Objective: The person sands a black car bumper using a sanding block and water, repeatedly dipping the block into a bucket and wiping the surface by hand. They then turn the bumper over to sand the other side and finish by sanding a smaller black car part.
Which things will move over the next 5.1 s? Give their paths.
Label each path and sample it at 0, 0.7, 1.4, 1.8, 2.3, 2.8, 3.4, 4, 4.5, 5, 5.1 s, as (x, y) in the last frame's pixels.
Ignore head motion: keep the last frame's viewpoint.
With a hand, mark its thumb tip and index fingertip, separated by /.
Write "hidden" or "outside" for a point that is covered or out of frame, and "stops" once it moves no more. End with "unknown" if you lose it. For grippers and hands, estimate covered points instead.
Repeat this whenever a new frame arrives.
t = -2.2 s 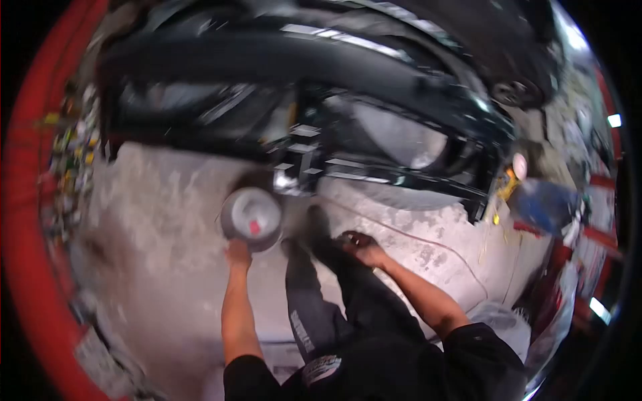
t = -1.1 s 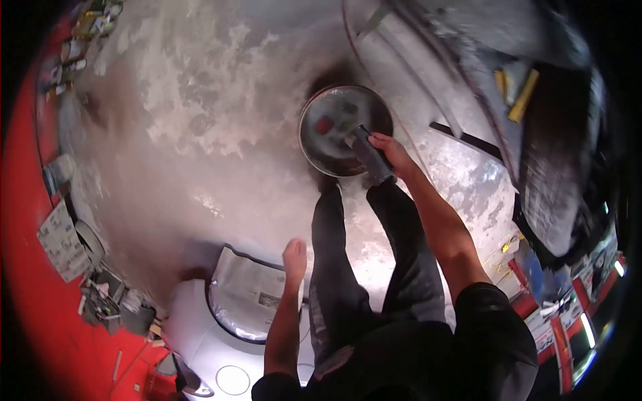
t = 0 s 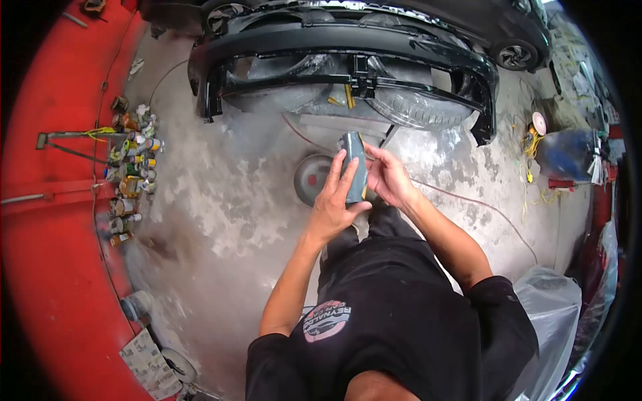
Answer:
green sanding block: (353, 164) (382, 153) (366, 151) (364, 139) (362, 136) (370, 149) (424, 63) (401, 47) (387, 41) (402, 46) (388, 43)
yellow-backed sandpaper sheet: (354, 170) (369, 174) (341, 178) (366, 172) (378, 157) (389, 158) (421, 69) (400, 56) (386, 50) (403, 56) (387, 51)
left hand: (370, 202)/(357, 156) (372, 171)/(371, 150) (327, 174)/(338, 146) (326, 169)/(353, 138) (369, 154)/(346, 117) (378, 157)/(357, 119) (386, 79)/(364, 60) (308, 18)/(295, 14) stops
right hand: (373, 144)/(351, 141) (386, 156)/(382, 129) (370, 168)/(374, 127) (372, 163)/(372, 123) (368, 179)/(366, 131) (382, 174)/(374, 142) (429, 82)/(424, 53) (405, 62)/(398, 41) (392, 54)/(383, 34) (404, 59)/(398, 39) (392, 56)/(385, 37)

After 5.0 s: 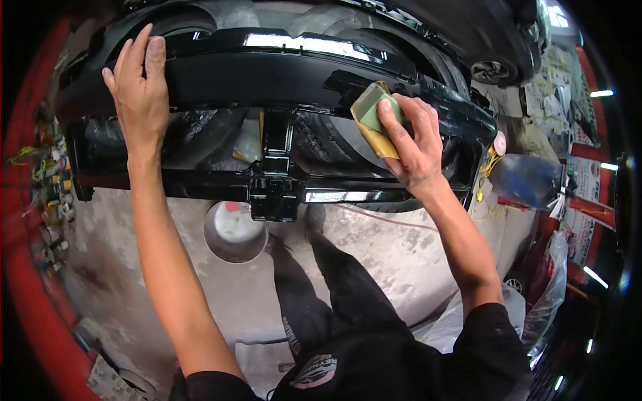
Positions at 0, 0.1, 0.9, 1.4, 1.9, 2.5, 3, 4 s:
green sanding block: (379, 109) (349, 99) (370, 109) (339, 99) (372, 111) (372, 113) (339, 99) (347, 97)
yellow-backed sandpaper sheet: (375, 134) (342, 122) (367, 133) (332, 124) (367, 136) (370, 140) (335, 127) (346, 124)
right hand: (373, 134)/(376, 96) (351, 129)/(347, 88) (369, 131)/(368, 94) (350, 122)/(336, 87) (372, 130)/(366, 98) (371, 132)/(367, 100) (351, 123)/(334, 93) (356, 127)/(343, 87)

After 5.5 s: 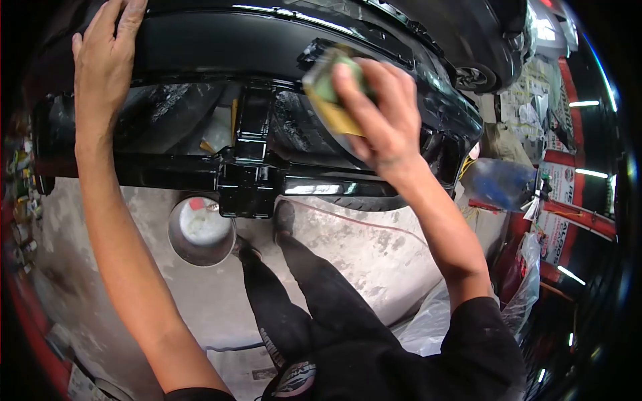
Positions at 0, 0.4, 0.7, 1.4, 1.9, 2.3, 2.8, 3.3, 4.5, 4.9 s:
green sanding block: (339, 80) (335, 79) (336, 73) (422, 122) (415, 123) (413, 122) (406, 121) (414, 121) (400, 122) (113, 121)
yellow-backed sandpaper sheet: (332, 109) (329, 109) (327, 103) (422, 148) (416, 150) (414, 150) (410, 147) (417, 147) (399, 139) (115, 154)
left hand: outside outside (147, 3)/outside (345, 120)/(388, 80) (295, 127)/(341, 68) (319, 117)/(351, 71) (264, 104)/(295, 51) (328, 151)/(370, 124) unknown
right hand: (342, 111)/(336, 67) (349, 111)/(335, 67) (341, 110)/(332, 59) (407, 142)/(432, 113) (400, 143)/(425, 113) (400, 145)/(425, 114) (393, 144)/(417, 112) (400, 140)/(426, 113) (402, 140)/(412, 107) (136, 156)/(101, 91)

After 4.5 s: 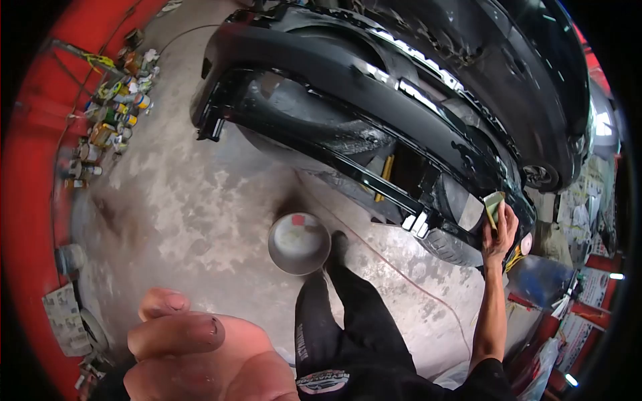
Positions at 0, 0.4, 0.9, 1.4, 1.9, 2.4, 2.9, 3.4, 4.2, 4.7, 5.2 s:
green sanding block: (494, 206) (412, 155) (379, 138) (387, 137) (287, 79) (273, 55) (286, 65) (259, 59) (264, 60) (280, 66) (258, 58)
yellow-backed sandpaper sheet: (491, 215) (407, 170) (375, 148) (387, 144) (283, 91) (267, 69) (280, 81) (253, 73) (259, 73) (275, 80) (253, 72)
right hand: (491, 216)/(501, 199) (408, 176)/(424, 142) (368, 129)/(389, 118) (373, 128)/(390, 121) (293, 97)/(283, 60) (284, 80)/(258, 45) (293, 89)/(272, 54) (267, 87)/(247, 52) (270, 84)/(252, 51) (287, 90)/(268, 54) (267, 87)/(245, 51)

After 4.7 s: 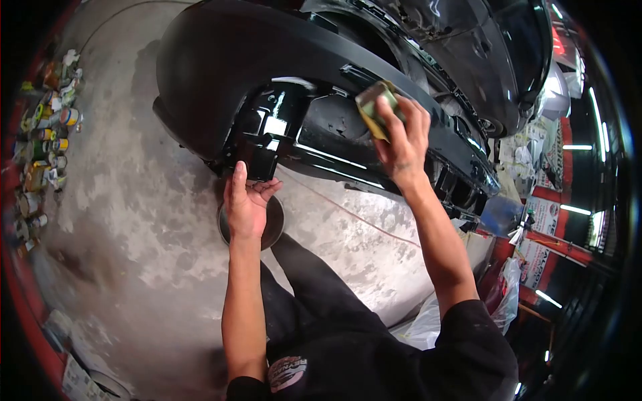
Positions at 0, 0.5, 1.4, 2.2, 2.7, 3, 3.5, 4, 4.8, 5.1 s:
green sanding block: (378, 104) (352, 88) (354, 89) (375, 104) (354, 93) (354, 92) (356, 96) (352, 104) (374, 134) (373, 132)
yellow-backed sandpaper sheet: (372, 121) (345, 107) (346, 108) (368, 122) (346, 110) (347, 110) (348, 112) (346, 123) (374, 152) (375, 151)
left hand: (236, 162)/(254, 158) (237, 163)/(257, 159) (236, 163)/(256, 159) (235, 162)/(255, 159) (238, 161)/(255, 159) (237, 162)/(257, 160) (236, 164)/(256, 160) (236, 162)/(253, 164) (362, 82)/(300, 27) (327, 59)/(275, 27)
right hand: (373, 128)/(376, 92) (352, 123)/(348, 81) (352, 123)/(352, 84) (367, 128)/(371, 92) (358, 120)/(350, 81) (358, 122)/(350, 82) (357, 124)/(354, 88) (354, 136)/(348, 98) (369, 153)/(379, 125) (369, 153)/(379, 124)

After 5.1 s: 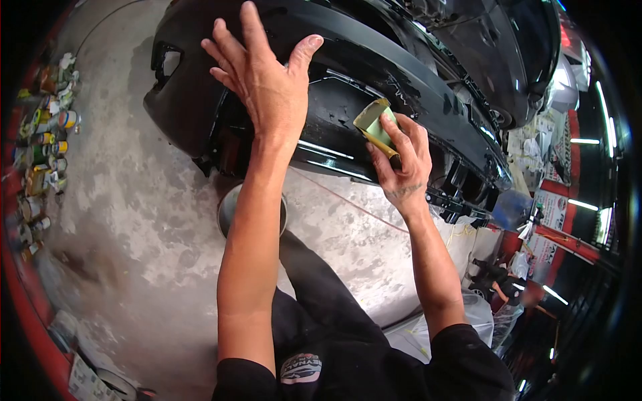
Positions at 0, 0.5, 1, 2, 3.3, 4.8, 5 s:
green sanding block: (376, 121) (382, 124) (380, 125) (378, 124) (199, 191) (211, 197) (213, 194)
yellow-backed sandpaper sheet: (378, 143) (381, 143) (380, 145) (378, 139) (195, 210) (207, 212) (210, 209)
left hand: (316, 37)/(253, 4) (360, 104)/(384, 78) (366, 105)/(379, 67) (204, 136)/(189, 112) (187, 150)/(186, 123) (207, 146)/(202, 110) (205, 143)/(198, 108)
right hand: (372, 145)/(383, 112) (375, 143)/(387, 112) (374, 146)/(382, 113) (375, 142)/(384, 108) (209, 217)/(182, 180) (217, 216)/(198, 178) (221, 215)/(201, 178)

